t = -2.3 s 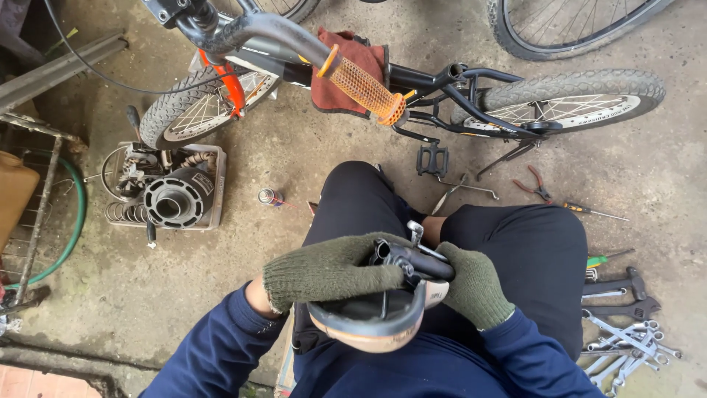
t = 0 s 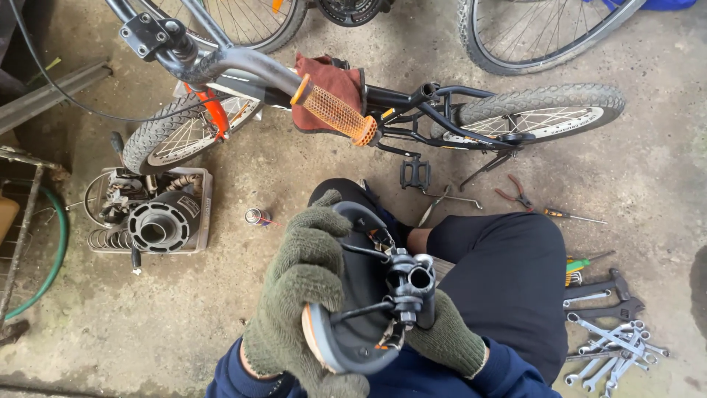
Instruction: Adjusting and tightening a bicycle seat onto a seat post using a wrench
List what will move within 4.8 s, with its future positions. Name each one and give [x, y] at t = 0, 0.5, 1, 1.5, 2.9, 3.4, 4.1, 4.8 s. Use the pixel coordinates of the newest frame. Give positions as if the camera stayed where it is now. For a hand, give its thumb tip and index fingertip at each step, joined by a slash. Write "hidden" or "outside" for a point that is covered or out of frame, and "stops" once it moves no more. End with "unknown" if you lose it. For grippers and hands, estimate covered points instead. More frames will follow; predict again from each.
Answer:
worn white bicycle saddle: [356, 290] [349, 282] [338, 263] [342, 252] [352, 268] [357, 263] [361, 251] [367, 242]
dark metal seat post: [423, 293] [420, 290] [406, 278] [404, 269] [394, 274] [394, 270] [411, 241] [416, 229]
silver ring wrench: [425, 263] [421, 257] [423, 264] [422, 261] [415, 264] [419, 256] [454, 237] [458, 215]
left hand: [370, 343]/[335, 281] [342, 321]/[311, 272] [284, 255]/[298, 261] [291, 261]/[305, 244] [355, 276]/[360, 250] [360, 288]/[355, 220] [386, 279]/[361, 215] [396, 267]/[369, 197]
right hand: [422, 287]/[421, 277] [396, 324]/[393, 289] [404, 321]/[409, 289] [422, 299]/[430, 261] [416, 296]/[424, 273] [416, 297]/[420, 263] [454, 220]/[442, 223] [450, 204]/[447, 209]

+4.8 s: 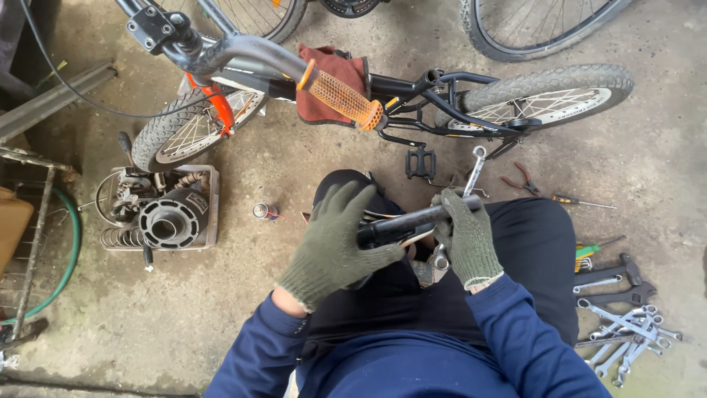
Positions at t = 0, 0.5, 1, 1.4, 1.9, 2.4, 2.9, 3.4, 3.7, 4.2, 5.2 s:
worn white bicycle saddle: [370, 234] [378, 234] [378, 234] [378, 235] [381, 248] [375, 249] [376, 253] [378, 251] [377, 252] [367, 252] [375, 263]
dark metal seat post: [420, 220] [428, 209] [435, 215] [432, 203] [365, 190] [327, 211] [379, 195] [369, 204] [386, 195] [371, 218] [391, 246]
silver ring wrench: [462, 205] [455, 196] [416, 219] [420, 211] [420, 217] [425, 213] [424, 213] [424, 204] [422, 193] [397, 179] [393, 220]
left hand: [401, 258]/[371, 189] [415, 236]/[401, 218] [417, 235]/[405, 215] [421, 225]/[409, 213] [388, 206]/[383, 211] [370, 227]/[369, 230] [395, 216]/[391, 221] [400, 222]/[396, 216] [403, 223]/[391, 223] [382, 244]/[379, 219] [376, 256]/[370, 218]
right hand: [454, 194]/[451, 199] [433, 207]/[443, 191] [407, 222]/[405, 228] [407, 219]/[409, 214] [411, 216]/[410, 211] [411, 213]/[413, 212] [408, 213]/[413, 208] [407, 206]/[414, 199] [405, 197]/[410, 188] [382, 187]/[386, 182] [376, 255]/[388, 229]

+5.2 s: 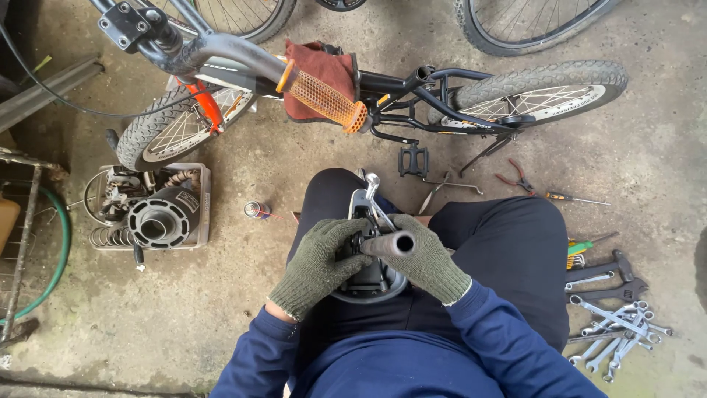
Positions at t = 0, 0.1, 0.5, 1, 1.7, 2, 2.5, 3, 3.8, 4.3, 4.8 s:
worn white bicycle saddle: [368, 263] [367, 263] [370, 263] [371, 263] [371, 255] [371, 259] [371, 264] [372, 262] [374, 264] [378, 269] [384, 255]
dark metal seat post: [384, 245] [380, 216] [379, 210] [379, 214] [372, 275] [376, 256] [377, 209] [376, 208] [407, 211] [437, 206] [449, 221]
silver ring wrench: [387, 219] [387, 223] [391, 230] [396, 231] [391, 224] [392, 224] [393, 227] [394, 227] [445, 282] [451, 224] [471, 227]
left hand: [369, 257]/[362, 218] [368, 260]/[364, 219] [367, 259]/[365, 228] [372, 263]/[368, 227] [375, 265]/[377, 231] [379, 263]/[377, 228] [378, 256]/[375, 237] [383, 245]/[375, 225] [389, 262]/[389, 234] [399, 258]/[400, 237] [378, 245]/[370, 206]
right hand: [370, 255]/[382, 228] [374, 249]/[387, 222] [370, 247]/[381, 221] [386, 238]/[395, 217] [385, 244]/[389, 222] [388, 243]/[390, 221] [388, 243]/[392, 219] [380, 244]/[387, 219] [425, 227]/[428, 222] [445, 209]/[430, 194] [466, 218]/[461, 201]

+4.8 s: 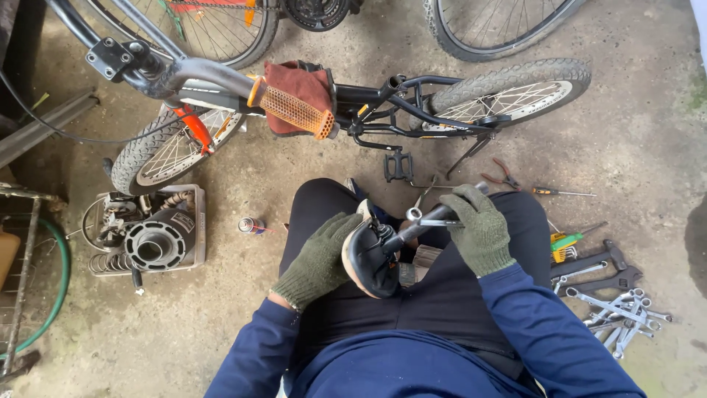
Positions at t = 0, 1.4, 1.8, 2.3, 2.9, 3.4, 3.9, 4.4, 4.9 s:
worn white bicycle saddle: [369, 254] [404, 144] [408, 146] [415, 147] [417, 147] [429, 146] [451, 128] [459, 108] [478, 77]
dark metal seat post: [431, 219] [428, 221] [433, 224] [436, 229] [443, 226] [446, 230] [452, 221] [452, 211] [451, 195]
silver ring wrench: [453, 223] [444, 235] [449, 233] [451, 238] [460, 234] [462, 233] [473, 229] [474, 220] [472, 209]
left hand: [362, 244]/[353, 207] [361, 198]/[363, 134] [372, 206]/[373, 134] [369, 205]/[372, 137] [356, 207]/[377, 136] [355, 208]/[387, 131] [380, 172]/[360, 105] [381, 129]/[349, 52] [393, 108]/[377, 57]
right hand: [448, 215]/[441, 199] [418, 253]/[436, 225] [424, 262]/[436, 236] [426, 261]/[442, 237] [434, 262]/[444, 238] [435, 263]/[448, 237] [435, 251]/[449, 239] [432, 239]/[447, 221] [427, 224]/[442, 218]

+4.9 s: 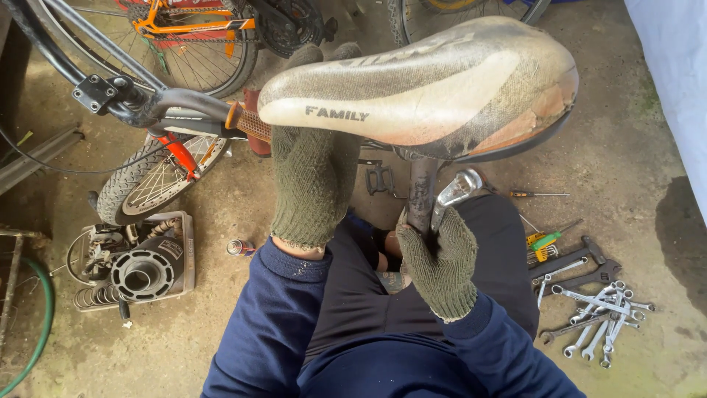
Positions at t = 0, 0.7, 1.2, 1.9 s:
worn white bicycle saddle: [429, 91] [421, 89] [404, 104] [439, 95]
left hand: [359, 122]/[339, 78] [315, 107]/[304, 55] [307, 176]/[319, 73] [400, 159]/[396, 116]

